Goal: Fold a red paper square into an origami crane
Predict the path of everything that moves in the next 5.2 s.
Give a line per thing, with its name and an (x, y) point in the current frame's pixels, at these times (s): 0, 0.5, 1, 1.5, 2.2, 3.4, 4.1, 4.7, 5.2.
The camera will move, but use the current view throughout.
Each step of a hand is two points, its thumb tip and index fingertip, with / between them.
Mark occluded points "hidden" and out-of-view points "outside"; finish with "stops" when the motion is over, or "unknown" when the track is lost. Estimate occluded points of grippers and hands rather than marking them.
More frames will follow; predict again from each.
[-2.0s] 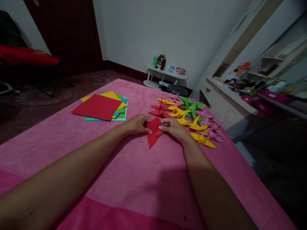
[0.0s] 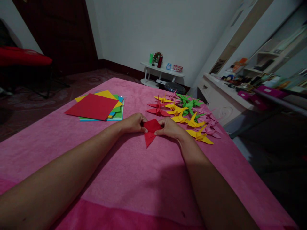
left hand: (148, 132)/(145, 133) (149, 132)/(145, 132) (148, 131)/(145, 132) (147, 131)/(143, 131) (143, 130)/(149, 136) (143, 138)/(146, 138) (141, 139)/(146, 140) (141, 141)/(145, 139) (143, 143)/(148, 141)
right hand: (155, 134)/(158, 134) (154, 133)/(156, 134) (161, 133)/(158, 133) (158, 133)/(156, 132) (158, 133)/(151, 136) (154, 141)/(150, 142) (152, 144)/(148, 143) (155, 144)/(151, 144) unknown

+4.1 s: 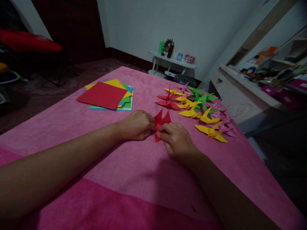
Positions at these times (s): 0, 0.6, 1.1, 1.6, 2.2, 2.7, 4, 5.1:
partly folded red origami paper: (160, 125) (160, 124) (163, 125) (162, 125) (165, 122) (163, 124) (157, 112) (159, 123)
left hand: (151, 131)/(155, 132) (151, 133)/(155, 132) (153, 135)/(158, 133) (160, 125)/(157, 125) (151, 116)/(159, 115) (154, 116)/(162, 111) (158, 115)/(158, 113) (157, 118)/(157, 118)

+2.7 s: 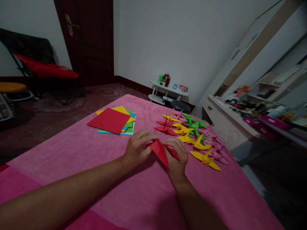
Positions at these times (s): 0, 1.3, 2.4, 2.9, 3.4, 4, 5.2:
partly folded red origami paper: (161, 151) (156, 140) (158, 149) (155, 149) stops
left hand: (153, 144)/(160, 140) (157, 142)/(156, 139) (156, 144)/(156, 144) (152, 146)/(155, 144) (148, 147)/(153, 143) (148, 147)/(154, 143) (152, 148)/(152, 144)
right hand: (164, 145)/(163, 146) (164, 143)/(163, 143) (165, 146)/(163, 142) (161, 147)/(161, 150) (161, 148)/(161, 152) (162, 149)/(162, 153) (159, 155)/(152, 156)

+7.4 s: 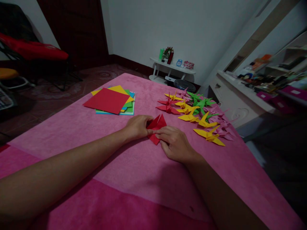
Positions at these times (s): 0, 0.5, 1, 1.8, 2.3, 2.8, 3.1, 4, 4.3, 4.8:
partly folded red origami paper: (156, 128) (157, 127) (158, 125) (157, 128) (157, 129) (155, 128) (160, 128) (161, 130) stops
left hand: (155, 131)/(151, 128) (149, 128)/(154, 124) (150, 128)/(154, 126) (148, 126)/(158, 130) (146, 129)/(156, 133) (145, 128)/(155, 131) (150, 127)/(156, 127) (155, 137)/(158, 139) stops
right hand: (162, 140)/(154, 139) (158, 144)/(152, 137) (157, 147)/(152, 139) (159, 145)/(153, 140) (172, 136)/(162, 130) (160, 138)/(155, 139) (174, 132)/(166, 134) (171, 139)/(160, 136) (169, 138)/(161, 138) (169, 136)/(165, 136)

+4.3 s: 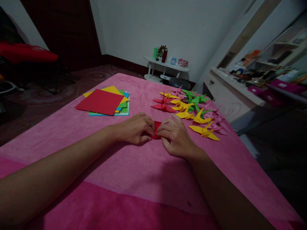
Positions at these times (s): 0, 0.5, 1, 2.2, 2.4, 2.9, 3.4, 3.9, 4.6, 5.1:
left hand: (150, 138)/(154, 140) (151, 138)/(152, 140) (154, 137)/(151, 138) (152, 136)/(150, 138) (152, 135)/(150, 137) (151, 136)/(150, 137) (153, 136)/(150, 136) (156, 136)/(150, 137) stops
right hand: (164, 136)/(156, 137) (165, 134)/(161, 134) (158, 138)/(158, 137) (157, 136)/(156, 138) (158, 137)/(157, 139) (157, 137)/(156, 139) (160, 137)/(159, 137) (166, 136)/(164, 138) (166, 137)/(167, 135) (166, 136)/(168, 132)

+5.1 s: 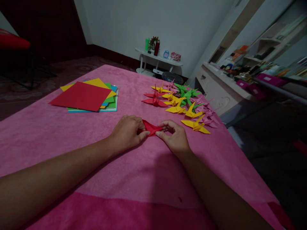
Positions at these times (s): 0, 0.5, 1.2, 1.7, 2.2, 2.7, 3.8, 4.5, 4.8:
partly folded red origami paper: (152, 128) (150, 128) (150, 129) (150, 128) (151, 129) (151, 129) (150, 129) (144, 130) (145, 130)
left hand: (149, 133)/(141, 135) (148, 133)/(143, 134) (149, 133)/(143, 134) (150, 133)/(142, 134) (150, 133)/(142, 134) (150, 133)/(143, 134) (151, 133)/(143, 133) (137, 129)/(146, 129) (136, 129)/(151, 127)
right hand: (157, 132)/(159, 128) (156, 131)/(156, 131) (157, 131)/(158, 133) (153, 133)/(154, 134) (155, 132)/(156, 134) (158, 131)/(158, 133) (157, 132)/(155, 132) unknown

